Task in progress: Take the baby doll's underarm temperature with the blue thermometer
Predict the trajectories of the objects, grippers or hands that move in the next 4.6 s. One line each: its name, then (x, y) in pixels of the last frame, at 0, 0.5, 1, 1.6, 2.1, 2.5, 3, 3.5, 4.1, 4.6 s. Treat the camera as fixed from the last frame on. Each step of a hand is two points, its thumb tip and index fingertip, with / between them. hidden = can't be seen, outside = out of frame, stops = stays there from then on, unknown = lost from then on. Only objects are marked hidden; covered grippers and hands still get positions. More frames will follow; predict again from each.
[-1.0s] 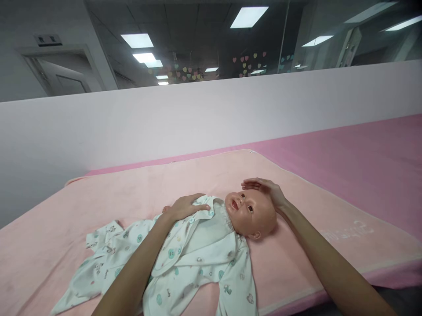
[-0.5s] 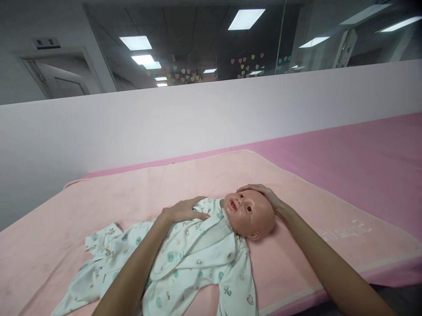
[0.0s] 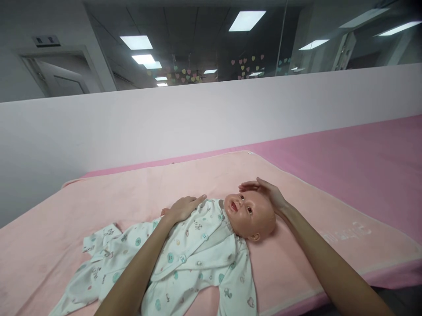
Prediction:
blue-tipped thermometer: hidden hidden hidden hidden hidden hidden hidden hidden (229, 231) (290, 255)
white patterned baby onesie: (180, 254) (180, 254) (180, 254) (180, 254) (183, 254) (176, 258) (170, 262) (161, 272) (179, 269) (175, 268)
left hand: (205, 199)/(200, 209) (207, 201)/(193, 213) (206, 199)/(193, 212) (207, 199)/(196, 214) (221, 212)/(215, 211) (203, 192)/(198, 199) (199, 184)/(198, 192) (209, 198)/(212, 206) (221, 238)/(224, 232) (225, 243)/(225, 235)
right hand: (254, 180)/(243, 186) (257, 176)/(248, 171) (250, 185)/(239, 191) (252, 184)/(241, 191) (251, 186)/(241, 194) (243, 185)/(240, 194) (209, 208)/(206, 213) (225, 217)/(221, 218) (266, 236)/(249, 232) (322, 259)/(305, 251)

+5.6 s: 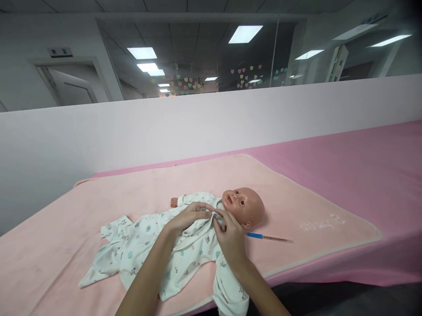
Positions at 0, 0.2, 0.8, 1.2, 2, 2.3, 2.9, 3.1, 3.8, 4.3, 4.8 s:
left hand: (213, 215)/(216, 213) (214, 215)/(217, 214) (213, 219)/(216, 219) (212, 218)/(213, 221) (209, 232)/(214, 217) (184, 234)/(184, 224) (180, 245)/(181, 243) (163, 244)/(166, 242) (198, 234)/(198, 223) (199, 235)/(200, 229) (198, 236)/(201, 233)
right hand: (218, 218)/(214, 213) (218, 219)/(214, 213) (219, 221)/(216, 214) (221, 221)/(216, 222) (219, 220)/(217, 216) (205, 229)/(195, 227) (201, 231)/(196, 231) (202, 231)/(198, 232) (206, 224)/(200, 226) stops

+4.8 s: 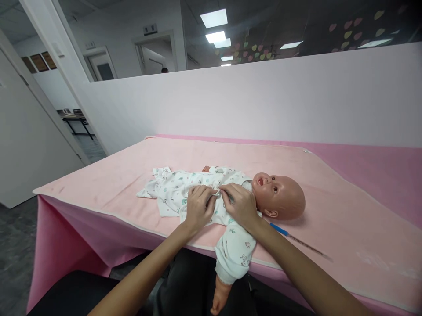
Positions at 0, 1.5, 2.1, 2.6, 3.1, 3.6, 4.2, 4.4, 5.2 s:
left hand: (214, 196)/(218, 196) (196, 200)/(202, 193) (197, 201)/(203, 196) (201, 203)/(206, 198) (200, 202)/(205, 196) (201, 203)/(205, 196) (200, 199)/(203, 198) stops
right hand: (224, 191)/(219, 191) (221, 194)/(215, 187) (207, 195)/(207, 197) stops

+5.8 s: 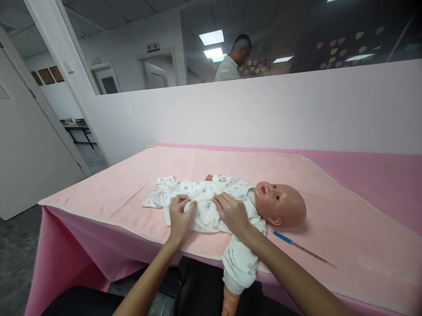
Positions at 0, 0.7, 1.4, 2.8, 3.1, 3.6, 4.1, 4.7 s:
blue-tipped thermometer: (303, 248) (303, 248) (322, 230) (312, 167) (294, 185) (298, 187) (310, 176) (311, 171)
left hand: (195, 202)/(194, 208) (208, 206)/(210, 202) (207, 204)/(209, 202) (203, 202)/(207, 203) stops
right hand: (215, 199)/(214, 200) (253, 230)/(250, 217) (360, 217)/(364, 245) (287, 174)/(321, 192) (296, 172)/(326, 190) (289, 175)/(318, 197) (281, 175)/(310, 198) (280, 173)/(308, 199)

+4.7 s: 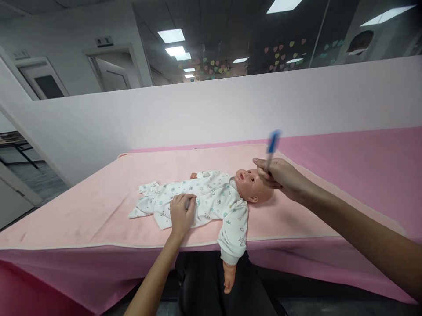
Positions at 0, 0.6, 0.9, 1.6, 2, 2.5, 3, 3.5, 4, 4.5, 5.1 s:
blue-tipped thermometer: (270, 155) (259, 178) (245, 176) (259, 185) (279, 203) (284, 208) (271, 208) stops
left hand: (193, 200)/(197, 200) (193, 199)/(197, 200) (193, 199)/(197, 200) (193, 200)/(197, 200) (193, 199)/(197, 200) (194, 199)/(197, 199) (238, 190)/(240, 186) (229, 188)/(230, 187) (220, 189)/(221, 187) stops
right hand: (251, 161)/(272, 176) (251, 165)/(275, 179) (254, 163)/(276, 179) (262, 164)/(286, 180) (280, 185)/(292, 200) (294, 197)/(300, 203) (283, 199)/(290, 208) (277, 197)/(281, 207) (225, 191)/(217, 185) (226, 188)/(221, 182) (226, 188)/(221, 182)

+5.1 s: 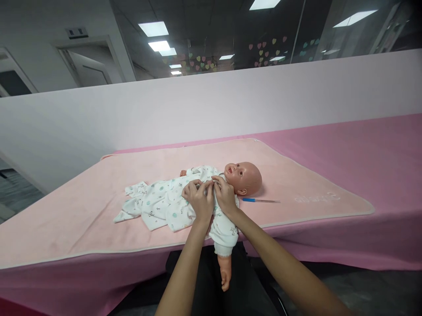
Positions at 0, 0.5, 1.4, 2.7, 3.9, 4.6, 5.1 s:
left hand: (210, 183)/(211, 183) (211, 184)/(212, 184) (211, 185)/(213, 182) (198, 189)/(200, 188) stops
right hand: (216, 183)/(210, 178) (216, 183)/(211, 178) (217, 183)/(216, 180) (203, 191)/(198, 186) (202, 189)/(197, 187) stops

